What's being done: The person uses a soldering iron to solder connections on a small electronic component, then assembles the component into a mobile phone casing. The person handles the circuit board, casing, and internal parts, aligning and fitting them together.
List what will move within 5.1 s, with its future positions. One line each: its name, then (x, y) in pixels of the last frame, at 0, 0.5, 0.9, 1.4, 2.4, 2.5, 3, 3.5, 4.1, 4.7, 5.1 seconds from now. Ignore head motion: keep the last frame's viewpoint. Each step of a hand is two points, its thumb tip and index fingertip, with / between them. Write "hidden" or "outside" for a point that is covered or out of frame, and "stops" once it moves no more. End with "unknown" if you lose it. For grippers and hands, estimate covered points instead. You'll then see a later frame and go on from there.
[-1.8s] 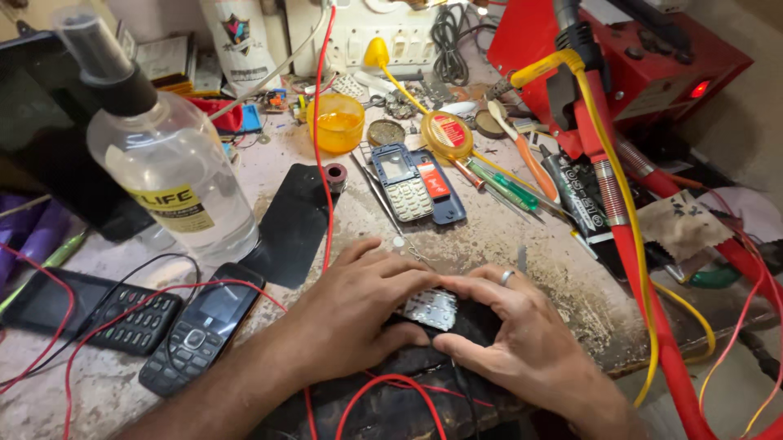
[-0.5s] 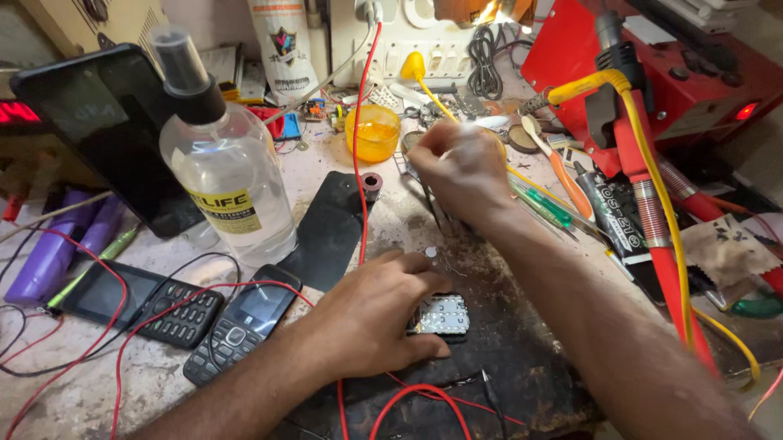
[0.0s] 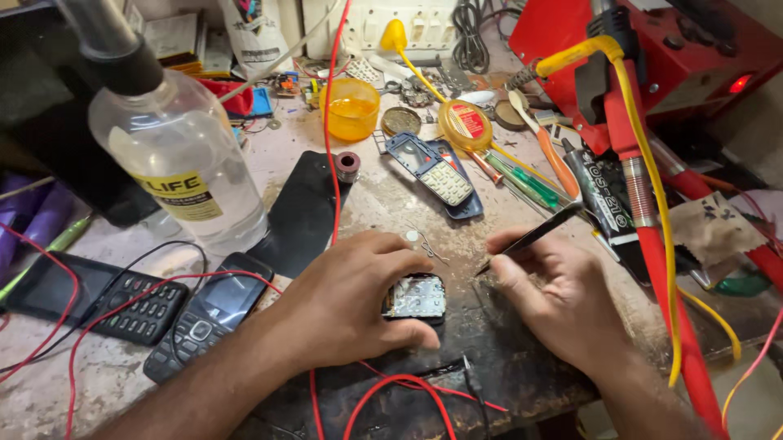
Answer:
opened black mobile phone with circuit board: (398, 297) (408, 288) stops
metal tweezers: (531, 237) (566, 272) (553, 281) (554, 282) (515, 340) (515, 335) (514, 329) (517, 308) (522, 308) (530, 305) (522, 310)
left hand: (430, 348)/(427, 277) (451, 321)/(442, 256) (440, 307)/(439, 295) (440, 329)/(433, 264) (434, 320)/(421, 263) (437, 317)/(421, 264) (433, 308)/(429, 265) (435, 312)/(427, 267) stops
right hand: (499, 265)/(497, 244) (517, 283)/(507, 272) (519, 286)/(507, 276) (496, 302)/(500, 273) (473, 325)/(477, 307) (472, 323)/(477, 305) (470, 316)/(478, 301) (470, 307)/(472, 293) (472, 309)/(473, 297) (474, 304)/(478, 296) (473, 311)/(476, 301)

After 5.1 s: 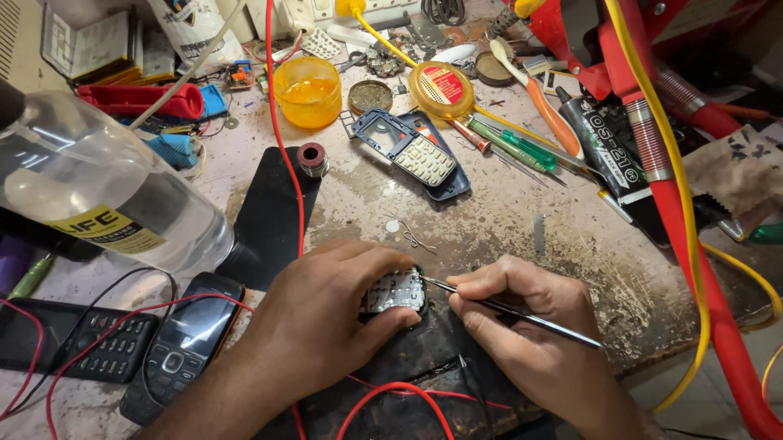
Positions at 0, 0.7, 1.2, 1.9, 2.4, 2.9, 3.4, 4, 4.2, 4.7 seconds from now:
opened black mobile phone with circuit board: (387, 292) (387, 285) (406, 274) (405, 288) (411, 264) (409, 215) (397, 242) (392, 240) (389, 244) (392, 256)
metal tweezers: (511, 312) (524, 247) (497, 248) (472, 254) (490, 231) (489, 239) (467, 212) (449, 290) (448, 302) (468, 231)
left hand: (412, 322)/(407, 267) (411, 323)/(406, 251) (417, 317)/(412, 275) (420, 331)/(403, 262) (440, 329)/(366, 183) (397, 260)/(364, 174) (405, 269)/(407, 216) (378, 232)/(398, 228) (391, 251)/(395, 224) (397, 253)/(404, 238)
right hand: (462, 310)/(465, 299) (494, 262)/(476, 238) (449, 285)/(432, 268) (430, 282)/(414, 257) (454, 250)/(440, 254) (454, 244)/(438, 252) (420, 240)/(421, 176) (436, 299)/(433, 275) (423, 319)/(417, 292) (483, 247)/(489, 225)

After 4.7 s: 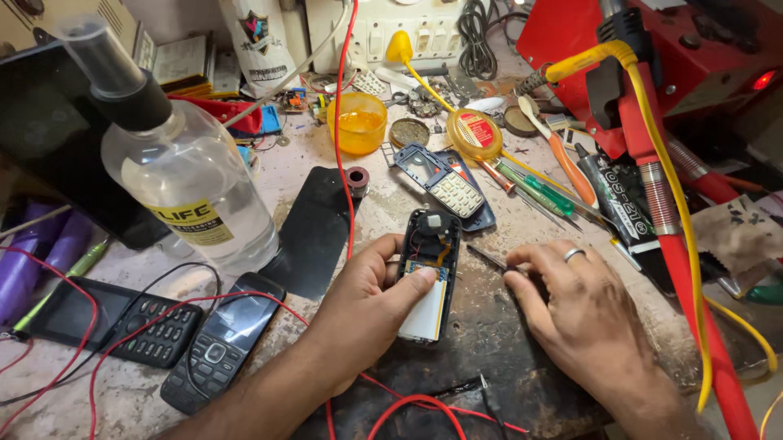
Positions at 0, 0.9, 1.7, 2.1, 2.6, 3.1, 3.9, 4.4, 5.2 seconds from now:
opened black mobile phone with circuit board: (427, 276) (437, 312) (431, 290) (424, 278) (426, 278) (425, 278) (424, 280) (431, 279) (432, 276)
left hand: (433, 274)/(438, 261) (445, 297)/(446, 269) (435, 282)/(433, 257) (430, 269)/(426, 242) (428, 274)/(427, 246) (426, 276)/(423, 248) (429, 278)/(427, 243) (432, 281)/(431, 244) (435, 278)/(436, 240)
right hand: (509, 276)/(515, 257) (459, 268)/(448, 243) (462, 261)/(452, 239) (473, 255)/(471, 250) (462, 251)/(456, 243) (457, 250)/(453, 240) (464, 256)/(459, 248) (467, 248)/(459, 231) (463, 246)/(452, 235)

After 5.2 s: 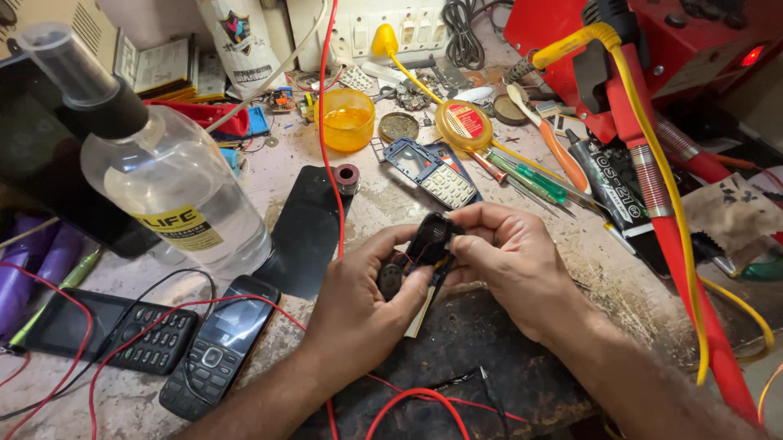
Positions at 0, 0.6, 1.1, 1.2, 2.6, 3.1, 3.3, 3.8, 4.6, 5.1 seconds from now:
opened black mobile phone with circuit board: (423, 271) (426, 283) (419, 278) (420, 277) (419, 289) stops
left hand: (425, 273)/(425, 235) (433, 276)/(435, 248) (428, 272)/(419, 237) (428, 272)/(418, 237) (428, 283)/(433, 247) (430, 285)/(439, 252) (432, 283)/(440, 250) (429, 275)/(438, 241) (428, 277)/(437, 241) (432, 282)/(444, 250)
right hand: (453, 239)/(442, 229) (460, 225)/(441, 209) (461, 260)/(463, 259) (460, 265)/(464, 262) (454, 253)/(445, 230) (447, 253)/(438, 238) (441, 246)/(438, 234) (449, 257)/(440, 234) (439, 256)/(435, 234) (443, 256)/(445, 231)

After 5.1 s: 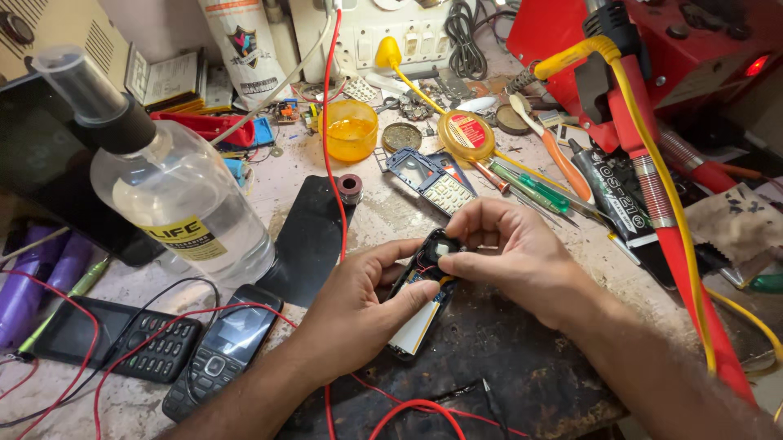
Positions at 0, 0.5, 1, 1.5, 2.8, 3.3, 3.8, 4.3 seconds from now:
left hand: (434, 289)/(446, 257) (434, 284)/(441, 248) (404, 246)/(440, 247) (418, 268)/(433, 246) (408, 278)/(420, 245) (408, 276)/(420, 237) (407, 276)/(415, 236) (412, 283)/(418, 239)
right hand: (445, 264)/(447, 239) (454, 239)/(430, 223) (449, 256)/(426, 225) (448, 259)/(423, 227) (427, 290)/(419, 274) stops

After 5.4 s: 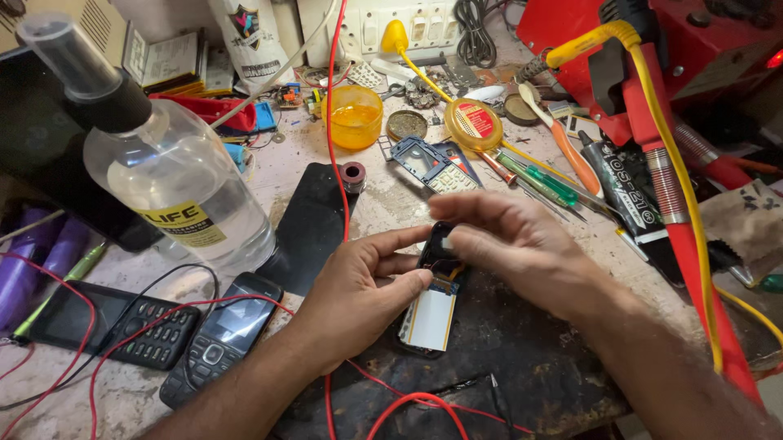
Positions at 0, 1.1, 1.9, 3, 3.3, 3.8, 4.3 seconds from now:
opened black mobile phone with circuit board: (434, 290) (429, 291) (422, 281) (418, 298) (411, 299) stops
left hand: (428, 278)/(437, 234) (417, 265)/(436, 235) (402, 253)/(416, 207) (422, 275)/(430, 224) stops
right hand: (455, 242)/(439, 208) (466, 243)/(453, 230) (469, 260)/(466, 256) (456, 245)/(447, 236) (454, 247)/(442, 235) (458, 244)/(443, 238) (454, 247)/(444, 245)

